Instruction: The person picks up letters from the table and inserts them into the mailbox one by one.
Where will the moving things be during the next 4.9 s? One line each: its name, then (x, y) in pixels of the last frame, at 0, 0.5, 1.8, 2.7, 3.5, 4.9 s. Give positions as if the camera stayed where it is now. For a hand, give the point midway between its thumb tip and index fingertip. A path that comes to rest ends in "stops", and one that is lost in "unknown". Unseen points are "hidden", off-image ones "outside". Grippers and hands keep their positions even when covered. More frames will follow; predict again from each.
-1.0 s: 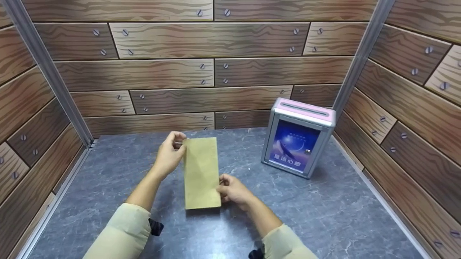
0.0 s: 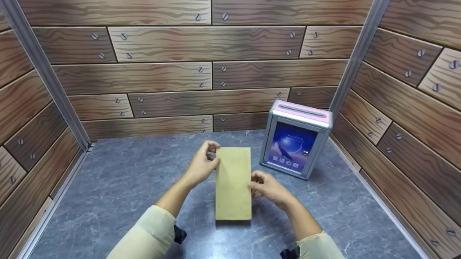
brown paper envelope: (233, 183) (257, 176) (285, 143) (309, 103) (305, 104) (303, 109)
left hand: (227, 156) (246, 152) (275, 133) (295, 101) (292, 103) (293, 108)
right hand: (253, 185) (277, 165) (311, 143) (335, 110) (330, 113) (324, 112)

